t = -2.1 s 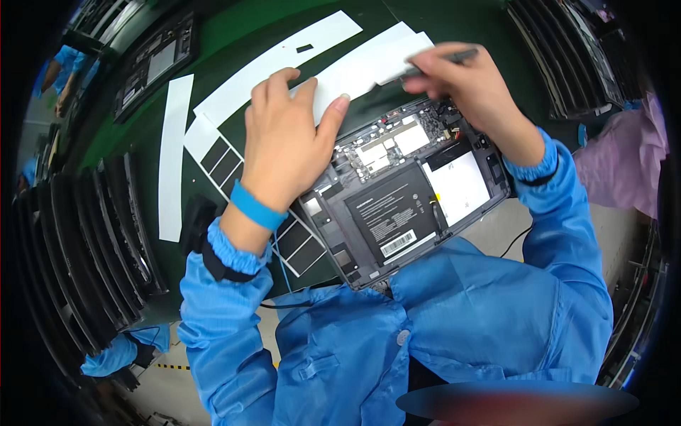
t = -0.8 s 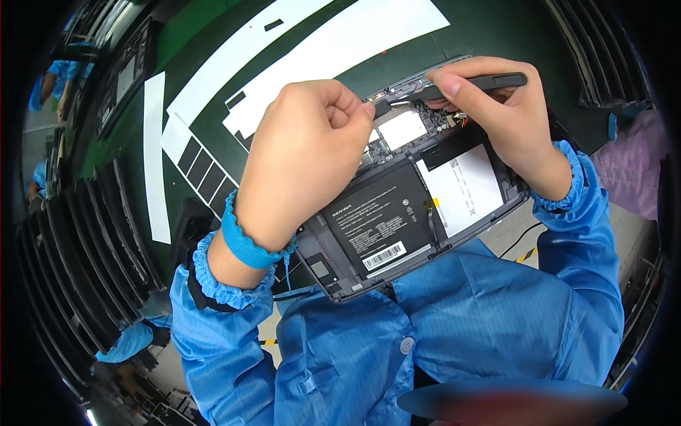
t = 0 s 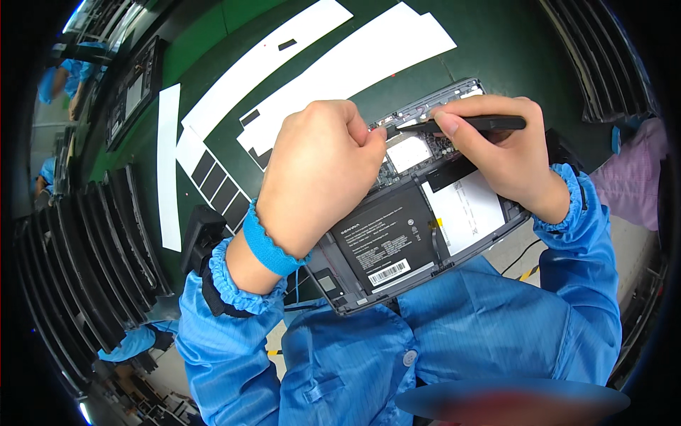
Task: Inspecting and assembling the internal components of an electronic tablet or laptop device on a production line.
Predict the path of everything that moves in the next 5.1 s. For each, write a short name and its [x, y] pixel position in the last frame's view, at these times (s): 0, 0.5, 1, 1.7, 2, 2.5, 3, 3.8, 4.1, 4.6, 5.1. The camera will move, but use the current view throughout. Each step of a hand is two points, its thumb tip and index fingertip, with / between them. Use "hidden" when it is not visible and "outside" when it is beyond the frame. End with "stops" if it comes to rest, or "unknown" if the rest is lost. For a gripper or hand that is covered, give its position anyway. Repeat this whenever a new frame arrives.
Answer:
black tweezers: [464, 125] [466, 120] [470, 79] [501, 96] [366, 42] [226, 113] [225, 114] [225, 114] [217, 99] [385, 83] [378, 88]
open laptop chassis: [410, 202] [410, 202] [410, 202] [392, 165] [389, 174] stops
small black adhesive patch: hidden hidden hidden hidden hidden hidden [212, 142] [214, 141] [192, 166] [332, 150] [327, 146]
left hand: [376, 131]/[352, 147] [379, 129]/[345, 151] [386, 136]/[348, 151] [310, 258]/[296, 223] [230, 174]/[202, 153] [254, 181]/[210, 148] [253, 182]/[211, 151] unknown
right hand: [443, 124]/[437, 117] [440, 121]/[434, 114] [460, 75]/[446, 63] [497, 89]/[482, 72] [314, 51]/[305, 46] [210, 129]/[223, 124] [213, 132]/[218, 123] [212, 132]/[221, 125] [197, 117]/[206, 112] [361, 86]/[357, 89] [358, 89]/[358, 91]

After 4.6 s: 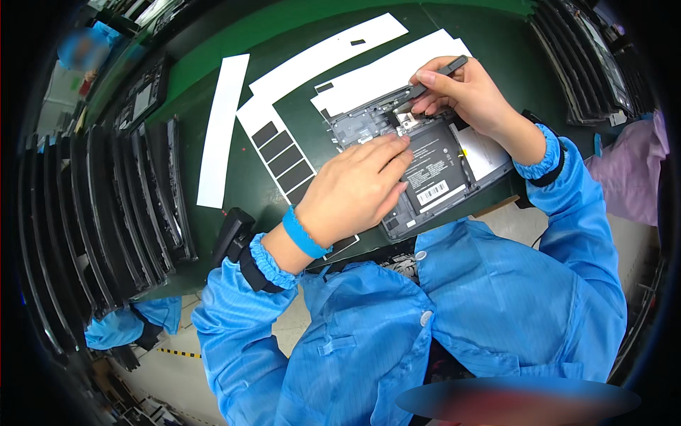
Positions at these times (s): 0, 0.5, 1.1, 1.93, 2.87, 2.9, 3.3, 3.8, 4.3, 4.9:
black tweezers: [434, 78] [428, 81] [426, 77] [288, 88] [485, 59] [484, 59] [489, 78] [484, 73] [485, 59] [522, 112]
open laptop chassis: [424, 163] [424, 163] [424, 163] [424, 163] [424, 163] [424, 163] [424, 163] [424, 163] [424, 163] [431, 137]
small black adhesive patch: [394, 118] [388, 117] hidden hidden hidden hidden [379, 122] [379, 122] [379, 122] hidden
small black adhesive patch: [270, 130] [270, 130] [270, 130] [271, 126] [452, 76] [453, 74] [461, 92] [455, 90] hidden hidden
left hand: [396, 181]/[407, 154] [395, 185]/[407, 156] [416, 188]/[411, 138] [292, 151]/[261, 125] [477, 159]/[470, 109] [475, 156]/[470, 107] [470, 161]/[475, 131] [469, 158]/[478, 133] [469, 154]/[478, 114] [403, 247]/[386, 192]
right hand: [421, 76]/[413, 81] [417, 79]/[411, 83] [418, 72]/[409, 75] [275, 97]/[282, 97] [483, 51]/[473, 54] [483, 49]/[473, 52] [491, 68]/[479, 74] [485, 65]/[474, 68] [489, 55]/[474, 53] [511, 111]/[509, 81]

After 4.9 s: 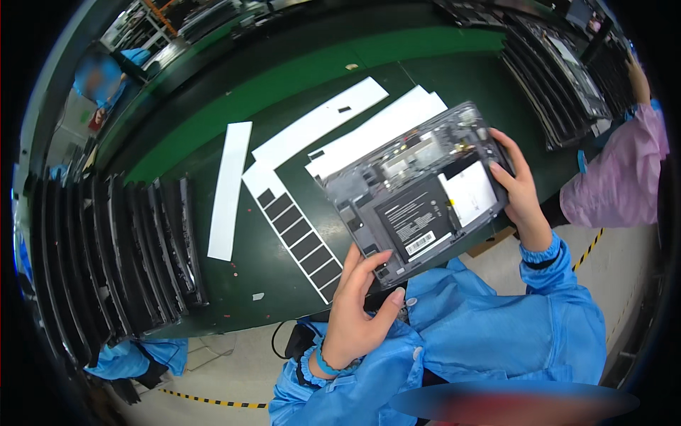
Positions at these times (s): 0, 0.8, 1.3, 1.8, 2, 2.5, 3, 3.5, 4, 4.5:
black tweezers: [502, 158] hidden hidden hidden hidden hidden [497, 140] [495, 172] [358, 123] [354, 129]
open laptop chassis: [417, 197] [250, 93] stops
open laptop chassis: [569, 69] [569, 69] [570, 72] [572, 61] [570, 49] [587, 70] [435, 217] [409, 211] [414, 218] [414, 218]
left hand: [399, 293]/[382, 247] [319, 254]/[295, 228] [343, 253]/[322, 222] [478, 190]/[475, 159] [561, 103]/[549, 93] [557, 57]/[560, 60] [378, 204]/[375, 205] [314, 236]/[290, 199] [345, 189]/[333, 165] [349, 188]/[335, 163]
right hand: [491, 159]/[488, 131] [413, 55]/[412, 31] [567, 97]/[579, 86] [584, 89]/[592, 82] [583, 81]/[592, 75] [602, 115]/[611, 105] [494, 145]/[487, 128] [491, 173]/[487, 156] [345, 121]/[348, 131] [348, 130]/[348, 131]

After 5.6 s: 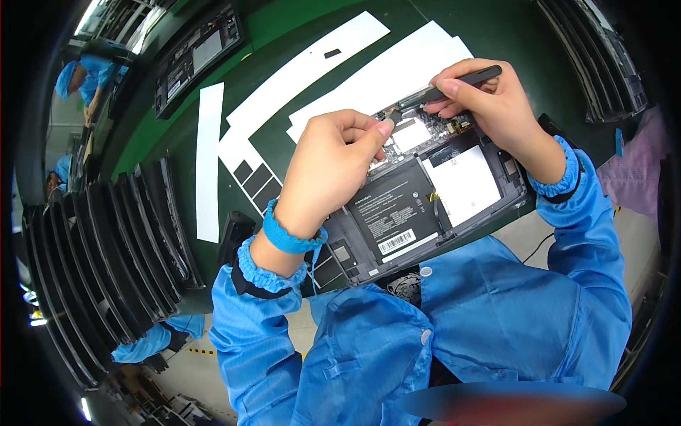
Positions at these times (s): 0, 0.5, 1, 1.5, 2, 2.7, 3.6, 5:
black tweezers: [449, 88] [450, 98] [448, 99] [450, 105] [460, 66] [255, 124] [405, 103] [288, 106]
small black adhesive patch: hidden hidden hidden hidden hidden [255, 154] [348, 153] hidden
left hand: [387, 123]/[381, 135] [389, 121]/[378, 134] [389, 120]/[375, 135] [394, 119]/[371, 140] [265, 177]/[257, 177] [267, 172]/[241, 155] [354, 218]/[350, 195] [252, 176]/[233, 162]
right hand: [444, 83]/[431, 81] [442, 97]/[432, 93] [438, 102]/[429, 95] [437, 107]/[429, 99] [449, 57]/[438, 60] [246, 132]/[253, 124] [391, 104]/[384, 103] [265, 124]/[277, 116]

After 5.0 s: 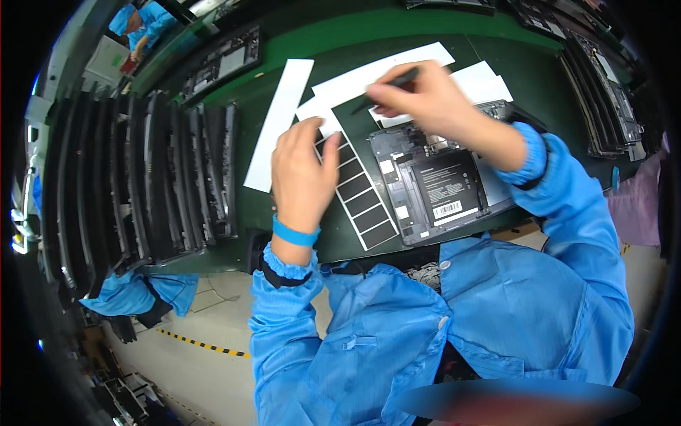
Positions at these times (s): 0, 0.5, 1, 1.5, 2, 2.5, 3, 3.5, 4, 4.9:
black tweezers: [387, 87] [335, 103] [365, 82] [332, 101] [480, 65] [518, 108] [512, 109] [513, 105] [528, 143] hidden
open laptop chassis: [445, 174] [445, 174] [445, 174] [445, 174] [445, 174] [445, 174] [445, 174] [445, 174] [452, 165] [246, 36]
small black adhesive patch: [318, 134] [318, 134] [318, 134] [319, 133] [448, 91] [494, 125] [485, 123] hidden hidden hidden
left hand: [334, 136]/[319, 121] [333, 151]/[310, 130] [329, 151]/[307, 130] [329, 150]/[308, 127] [351, 138]/[338, 117] [498, 191]/[505, 164] [494, 195]/[502, 174] [491, 191]/[503, 151] [410, 234]/[395, 190] unknown
right hand: [371, 92]/[371, 94] [326, 107]/[331, 106] [350, 85]/[352, 91] [324, 107]/[328, 109] [473, 60]/[463, 59] [517, 103]/[508, 105] [509, 107]/[500, 107] [515, 101]/[503, 98] [524, 150]/[519, 129] [298, 10]/[305, 3]

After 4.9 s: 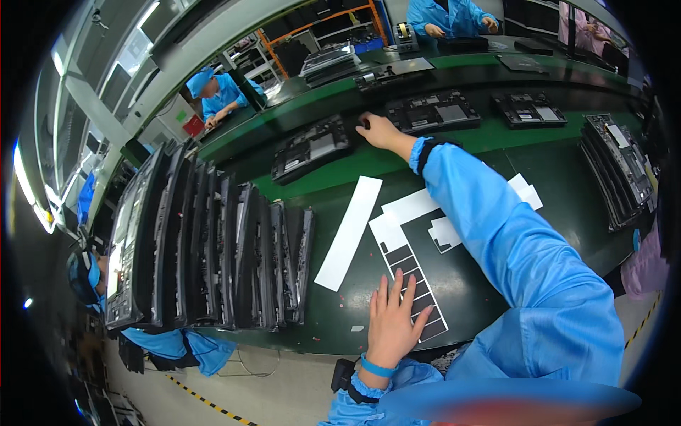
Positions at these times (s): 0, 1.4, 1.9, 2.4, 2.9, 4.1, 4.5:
black tweezers: hidden hidden [553, 261] [494, 188] [464, 202] [468, 199] [449, 204]
open laptop chassis: [130, 236] [438, 206] [487, 271] [486, 283] stops
white backing sheet: [465, 207] [465, 207] [465, 207] [452, 220] [435, 204] [437, 194] [433, 208]
right hand: [356, 129]/[361, 120] [512, 139]/[504, 131] [548, 258]/[549, 252] [485, 187]/[473, 190] [462, 204]/[450, 198] [471, 199]/[459, 189] [441, 205]/[442, 208]

